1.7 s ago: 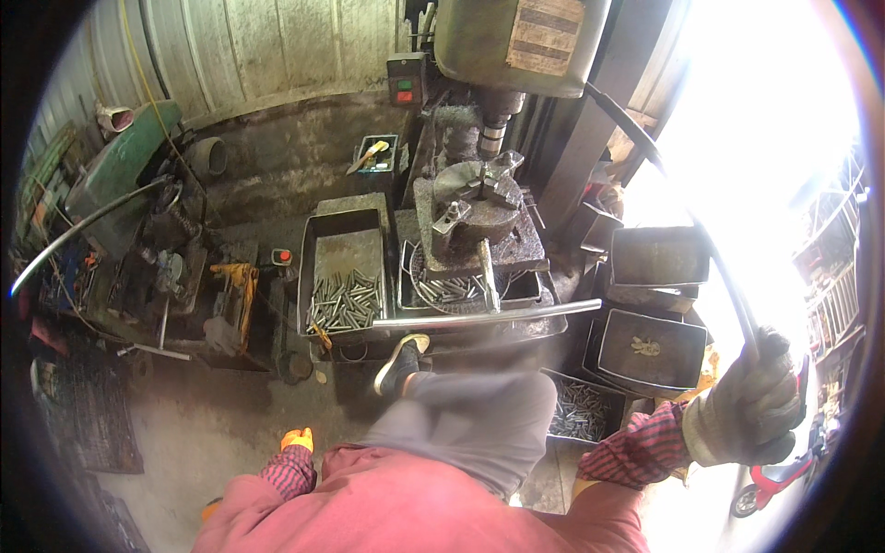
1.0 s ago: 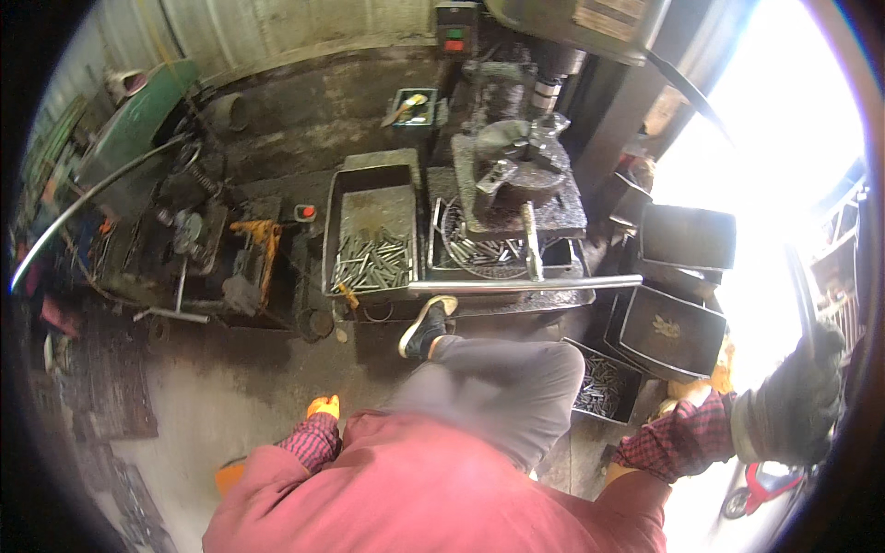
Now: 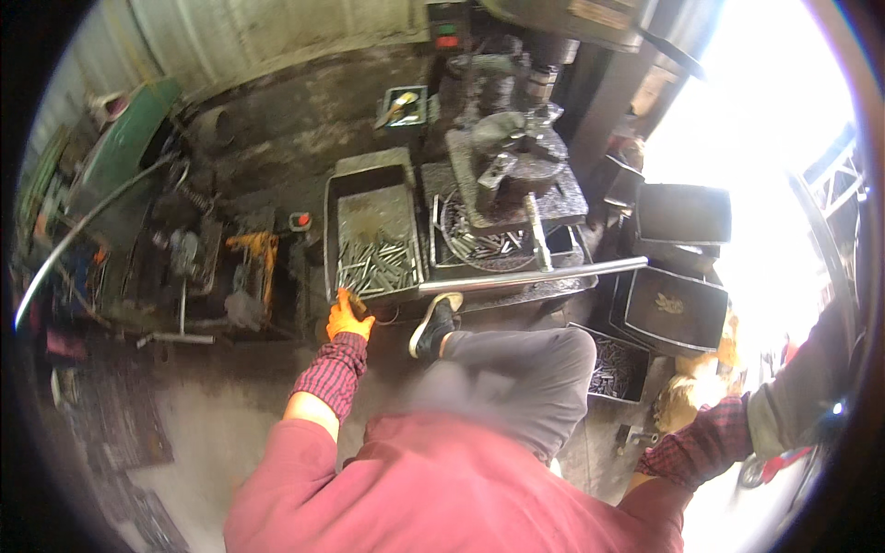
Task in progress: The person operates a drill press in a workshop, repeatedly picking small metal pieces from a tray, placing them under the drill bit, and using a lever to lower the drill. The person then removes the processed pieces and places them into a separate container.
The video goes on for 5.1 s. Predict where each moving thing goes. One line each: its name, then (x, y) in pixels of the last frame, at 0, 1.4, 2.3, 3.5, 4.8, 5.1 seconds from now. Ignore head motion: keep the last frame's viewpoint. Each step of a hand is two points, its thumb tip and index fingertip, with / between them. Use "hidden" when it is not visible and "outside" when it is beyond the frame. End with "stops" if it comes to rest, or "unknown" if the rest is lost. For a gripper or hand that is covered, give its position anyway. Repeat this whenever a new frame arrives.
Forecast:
air blow gun with yellow hose: (354, 303) (467, 160) (327, 302) (334, 305) stops
small steel pin: hidden hidden hidden hidden (507, 125) (441, 147)
left hand: (372, 322)/(338, 288) (460, 172)/(454, 152) (337, 303)/(308, 289) (502, 303)/(493, 259) (502, 116)/(502, 114) (421, 134)/(429, 138)

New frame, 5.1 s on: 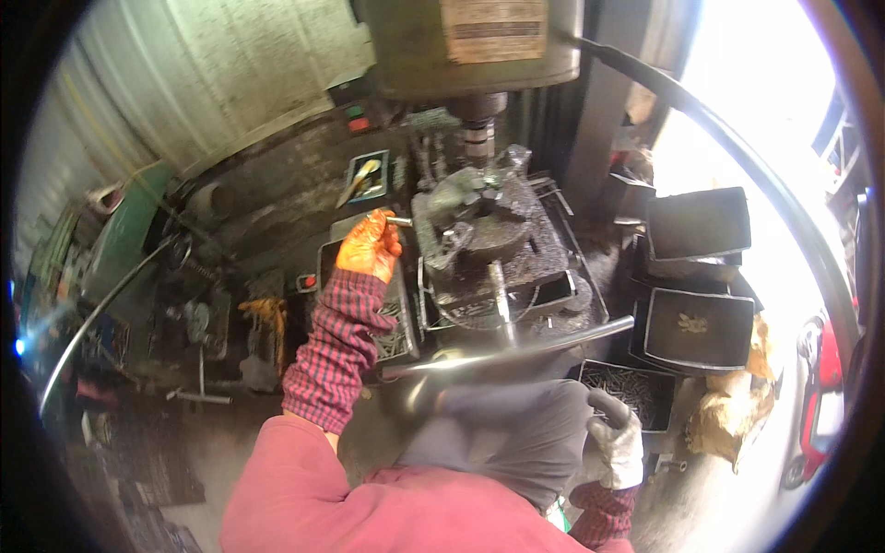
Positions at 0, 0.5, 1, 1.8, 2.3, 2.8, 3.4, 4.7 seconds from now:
small steel pin: (398, 221) (357, 288) (335, 303) (360, 330) (383, 359) (377, 363) (387, 362) hidden
left hand: (376, 212)/(385, 214) (328, 278)/(346, 281) (305, 294)/(320, 299) (359, 329)/(355, 324) (386, 354)/(379, 357) (378, 361)/(371, 361) (369, 346)/(376, 354) (360, 337)/(351, 333)
right hand: (589, 423)/(594, 395) (604, 434)/(615, 409) (595, 440)/(609, 414) (594, 449)/(607, 423) stops

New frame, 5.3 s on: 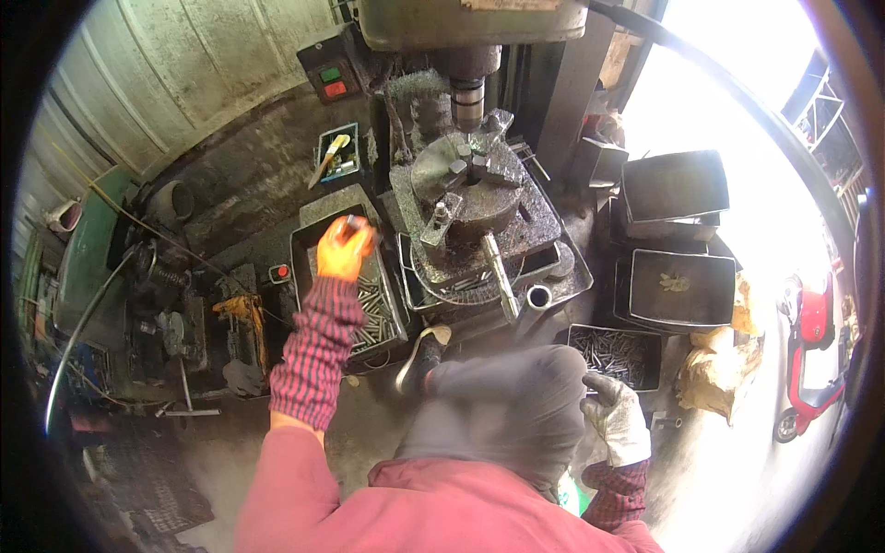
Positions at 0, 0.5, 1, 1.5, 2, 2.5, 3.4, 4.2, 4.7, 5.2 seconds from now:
T-handle chuck key with long steel bar: (524, 322) (524, 322) (520, 316) (526, 328) (560, 323) (516, 328) (516, 331) stops
small steel pin: (354, 224) (454, 148) (464, 148) (465, 154) (466, 153) (468, 157) (467, 167) stops
small wooden-handled brush: (328, 159) (328, 159) (328, 159) (328, 159) (328, 159) (328, 159) (323, 167) (427, 165) (329, 159) (324, 163)
left hand: (365, 234)/(363, 229) (454, 149)/(454, 144) (463, 162)/(457, 154) (462, 159)/(458, 153) (464, 161)/(459, 154) (461, 161)/(457, 152) (308, 169)/(305, 165) (377, 189)/(383, 178) (314, 179)/(314, 172) (319, 191)/(288, 185)
right hand: (585, 407)/(590, 380) (597, 428)/(605, 404) (492, 337)/(512, 310) (526, 351)/(538, 293) (503, 380)/(511, 289) (569, 272)/(596, 282) (574, 278)/(595, 285) (569, 276)/(592, 286) (573, 277)/(588, 281) (580, 276)/(588, 275)

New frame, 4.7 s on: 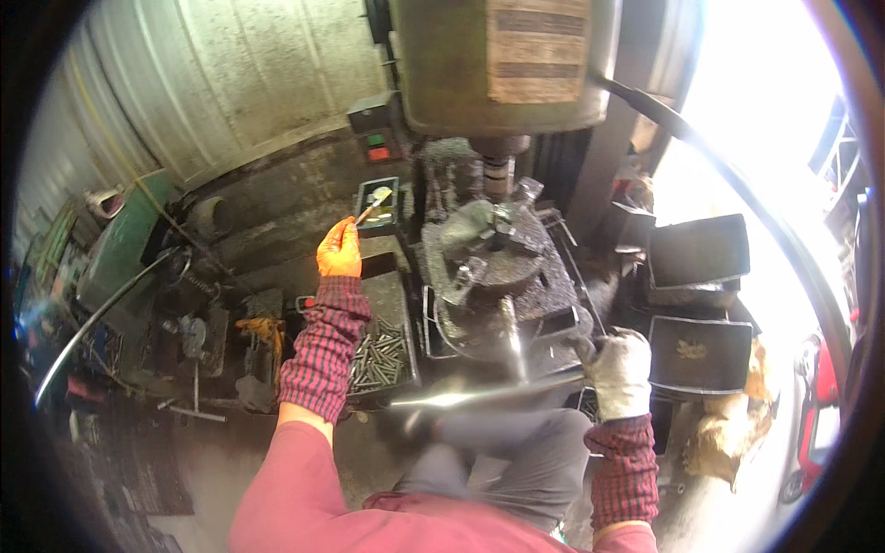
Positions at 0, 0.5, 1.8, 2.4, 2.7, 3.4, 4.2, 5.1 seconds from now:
long metal drill feed lever: (761, 202) (761, 202) (765, 339) (749, 324) (748, 345) (733, 330) (726, 326) (748, 314)
left hand: (354, 225)/(355, 217) (356, 235)/(329, 224) (338, 477)/(332, 483) (341, 463)/(334, 467) (337, 471)/(330, 476) (336, 467)/(328, 471) (334, 467)/(329, 473) (343, 468)/(337, 474)
right hand: (582, 342)/(596, 346) (589, 341)/(596, 341) (809, 411)/(810, 449) (791, 418)/(770, 463) (788, 423)/(773, 464) (770, 432)/(751, 463) (765, 427)/(750, 458) (795, 424)/(771, 462)

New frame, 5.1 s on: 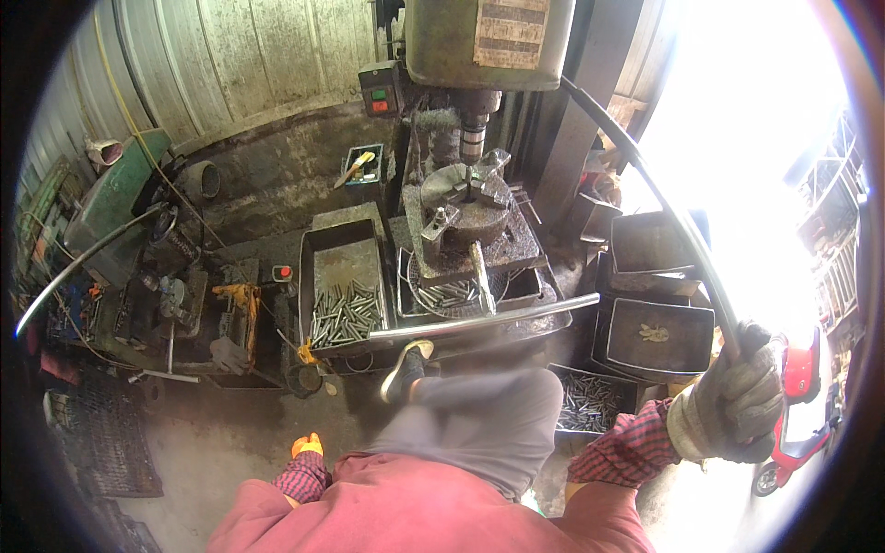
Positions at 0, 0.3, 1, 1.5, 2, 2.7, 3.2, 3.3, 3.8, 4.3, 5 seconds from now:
long metal drill feed lever: (675, 207) (680, 208) (690, 203) (698, 198) (710, 186) (706, 155) stops
T-handle chuck key with long steel bar: (489, 319) (489, 319) (489, 319) (489, 319) (489, 319) (488, 319) (490, 324) (490, 317) (509, 258) (489, 311) (494, 300)
small steel pin: (467, 195) (467, 195) (467, 195) (467, 195) (467, 195) (467, 195) (467, 195) (467, 195) (465, 181) (463, 176) (418, 179)
left hand: (313, 434)/(307, 442) (314, 431)/(308, 439) (315, 432)/(309, 439) (318, 425)/(312, 432) (368, 312)/(364, 291) (418, 350)/(433, 336) (459, 355)/(458, 324) (484, 358)/(481, 346) (461, 184)/(449, 171) (467, 186)/(459, 184) (407, 178)/(405, 173)
right hand: (755, 338)/(739, 378) (758, 331)/(763, 360) (774, 310)/(788, 341) (791, 300)/(796, 335) (840, 343)/(841, 340) (614, 264)/(590, 278) (556, 235)/(532, 251) (502, 254)/(490, 262) (484, 289)/(498, 252) (486, 345)/(496, 302) (533, 385)/(531, 354)

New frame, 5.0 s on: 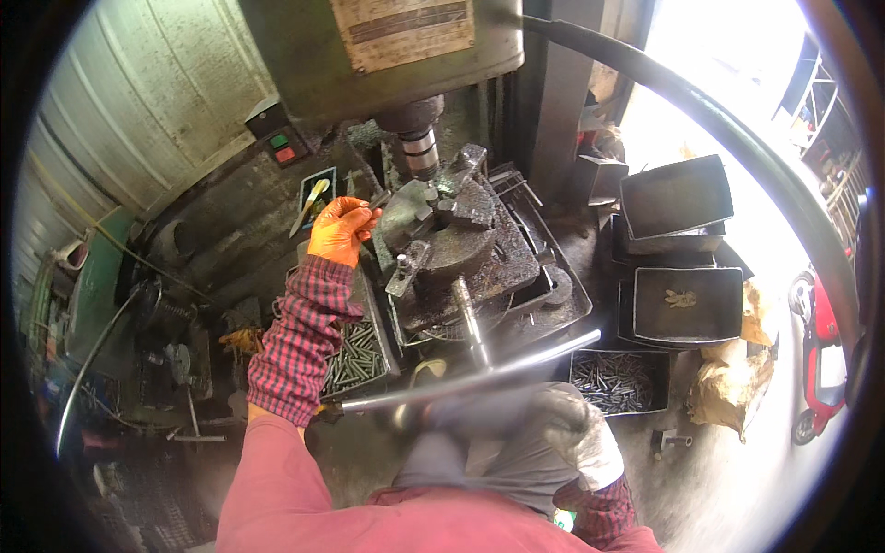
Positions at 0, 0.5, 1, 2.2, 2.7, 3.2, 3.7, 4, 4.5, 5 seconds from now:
T-handle chuck key with long steel bar: (484, 373) (484, 373) (484, 373) (479, 372) (461, 376) (486, 375) (495, 373) (497, 374) (486, 372) (487, 370)
small steel pin: (375, 212) (393, 174) (410, 188) (437, 194) (437, 194) (437, 207) stops
small wooden-handled brush: (308, 206) (308, 206) (308, 206) (308, 206) (308, 206) (308, 206) (312, 202) (311, 212) (294, 243) (406, 199)
left hand: (364, 209)/(361, 204) (385, 185)/(389, 176) (411, 186)/(411, 173) (442, 205)/(440, 198) (444, 205)/(442, 197) (421, 198)/(411, 173) (300, 219)/(293, 208) (295, 214)/(292, 210) (275, 253)/(276, 249) (363, 219)/(368, 209)
right hand: (545, 435)/(540, 401) (552, 435)/(554, 403) (547, 440)/(551, 404) (468, 431)/(461, 363) (468, 427)/(490, 347) (572, 303)/(590, 321) (577, 304)/(596, 324) (580, 303)/(598, 322) (568, 303)/(589, 322) (569, 303)/(583, 310)

